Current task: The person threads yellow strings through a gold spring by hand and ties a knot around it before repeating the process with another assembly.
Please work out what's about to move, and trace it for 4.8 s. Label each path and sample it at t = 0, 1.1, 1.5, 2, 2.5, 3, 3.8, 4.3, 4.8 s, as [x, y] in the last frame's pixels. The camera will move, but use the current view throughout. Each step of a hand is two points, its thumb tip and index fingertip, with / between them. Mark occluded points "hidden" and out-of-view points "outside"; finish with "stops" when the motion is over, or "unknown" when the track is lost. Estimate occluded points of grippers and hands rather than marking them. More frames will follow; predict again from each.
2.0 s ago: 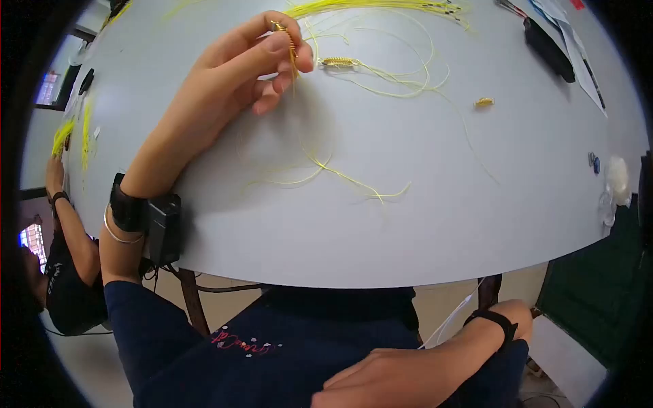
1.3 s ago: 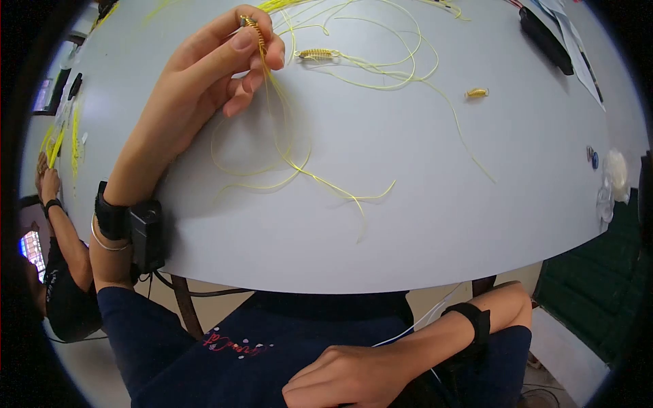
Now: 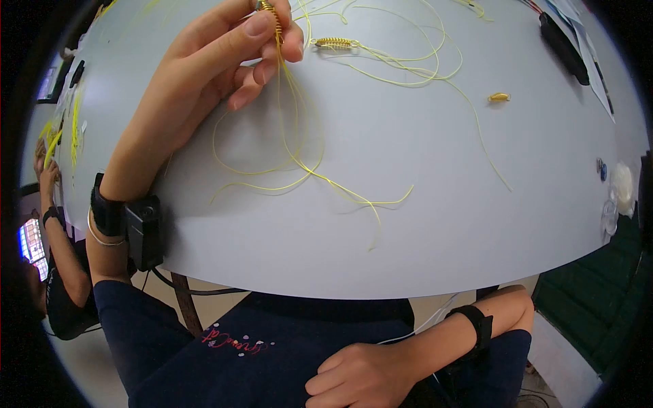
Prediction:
gold spring with yellow strings: [274, 20] [274, 18] [267, 15] [263, 12] [259, 11] [256, 9] outside stops
left hand: [264, 8]/[280, 23] [262, 9]/[280, 22] [260, 7]/[277, 22] [254, 5]/[268, 24] outside/[274, 13] [254, 2]/[271, 19] outside/[258, 5] unknown
right hand: outside outside outside outside outside outside outside outside [321, 407]/[301, 405]

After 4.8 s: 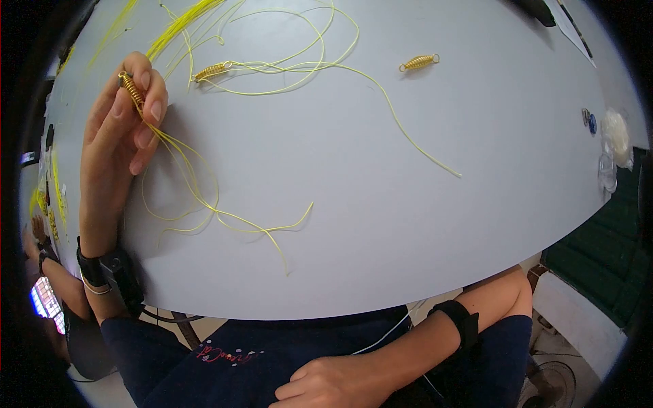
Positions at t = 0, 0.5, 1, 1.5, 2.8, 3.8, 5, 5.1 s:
gold spring with yellow strings: [133, 89] [133, 86] [133, 84] [134, 84] [127, 89] [132, 87] [120, 86] [119, 86]
right hand: outside outside outside outside outside/[252, 406] outside/[286, 407] [258, 407]/[273, 401] [256, 407]/[271, 402]

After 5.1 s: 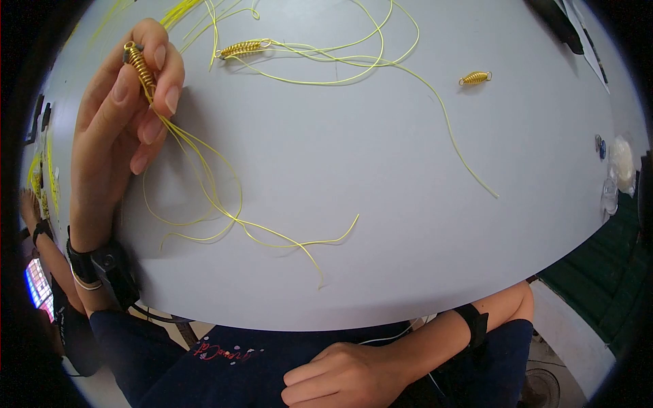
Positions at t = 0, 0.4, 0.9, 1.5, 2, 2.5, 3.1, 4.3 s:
gold spring with yellow strings: [141, 67] [126, 52] [165, 69] [162, 69] stops
left hand: [123, 67]/[162, 58] [114, 47]/[145, 46] [148, 63]/[185, 64] [154, 60]/[169, 69] [143, 58]/[182, 65] [157, 50]/[169, 68] [151, 61]/[168, 74] [144, 63]/[168, 69]

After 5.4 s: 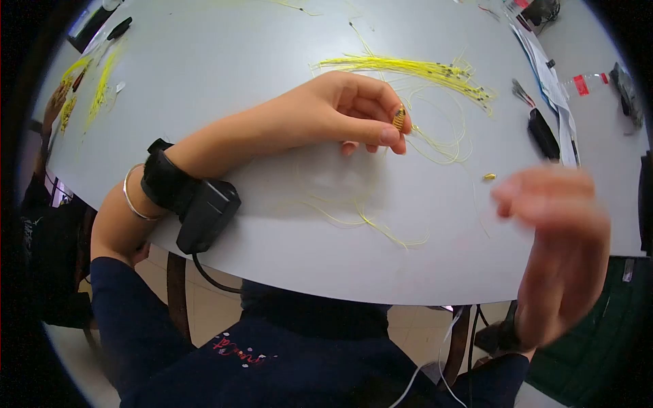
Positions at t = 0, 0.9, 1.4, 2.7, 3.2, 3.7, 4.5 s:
gold spring with yellow strings: [399, 118] [399, 145] [398, 146] [413, 154] [413, 150] [416, 148] [414, 143]
left hand: [399, 138]/[398, 132] [389, 164]/[389, 138] [390, 169]/[389, 146] [407, 163]/[420, 140] [408, 158]/[420, 132] [414, 155]/[421, 131] [407, 150]/[417, 133]
right hand: [522, 246]/[503, 211] [411, 139]/[405, 140] [407, 144]/[404, 145] [520, 314]/[515, 317] [483, 292]/[487, 284] [479, 280]/[482, 270] [477, 318]/[476, 314]

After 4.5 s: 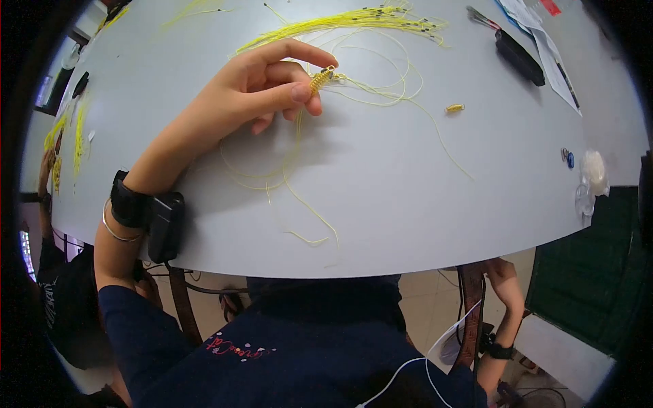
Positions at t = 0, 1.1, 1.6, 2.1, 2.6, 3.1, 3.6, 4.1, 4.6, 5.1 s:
gold spring with yellow strings: [321, 79] [311, 74] [309, 74] [305, 73] [306, 73] [301, 74] [290, 64] [303, 70] [302, 67] [288, 54]
left hand: [308, 88]/[328, 69] [307, 78]/[319, 68] [310, 78]/[315, 70] [304, 85]/[304, 71] [303, 84]/[307, 75] [295, 87]/[305, 78] [286, 82]/[299, 69] [282, 95]/[295, 85] [279, 89]/[291, 81] [268, 86]/[285, 66]
right hand: [486, 265]/[485, 261] [455, 289]/[452, 269] [454, 285]/[452, 270] [518, 299]/[517, 295] [588, 363]/[592, 359] unknown

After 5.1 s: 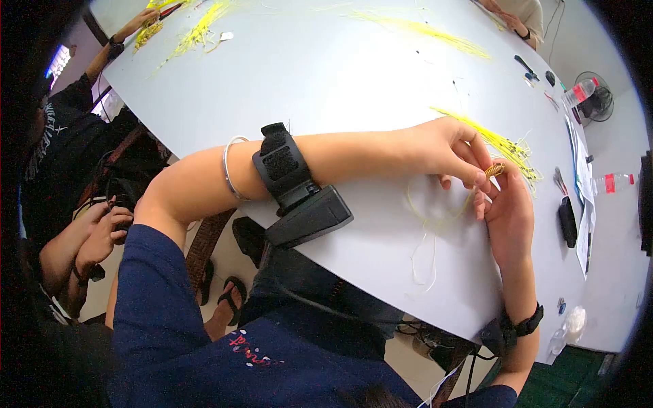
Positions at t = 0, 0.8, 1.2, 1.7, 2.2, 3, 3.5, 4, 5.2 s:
gold spring with yellow strings: [494, 170] [489, 173] [489, 175] [491, 174] [491, 176] [501, 173] [492, 183] [492, 184] [487, 180]
left hand: [485, 186]/[482, 171] [483, 189]/[477, 173] [481, 189]/[476, 172] [481, 188]/[477, 175] [483, 191]/[477, 180] [484, 189]/[479, 182] [497, 160]/[497, 157] [492, 174]/[495, 176] [490, 171]/[493, 177]
right hand: [514, 165]/[491, 164] [499, 174]/[490, 173] [498, 174]/[490, 174] [498, 174]/[488, 166] [501, 172]/[488, 170] [507, 170]/[499, 163] [502, 176]/[492, 168] [502, 178]/[492, 171] [492, 182]/[487, 181]

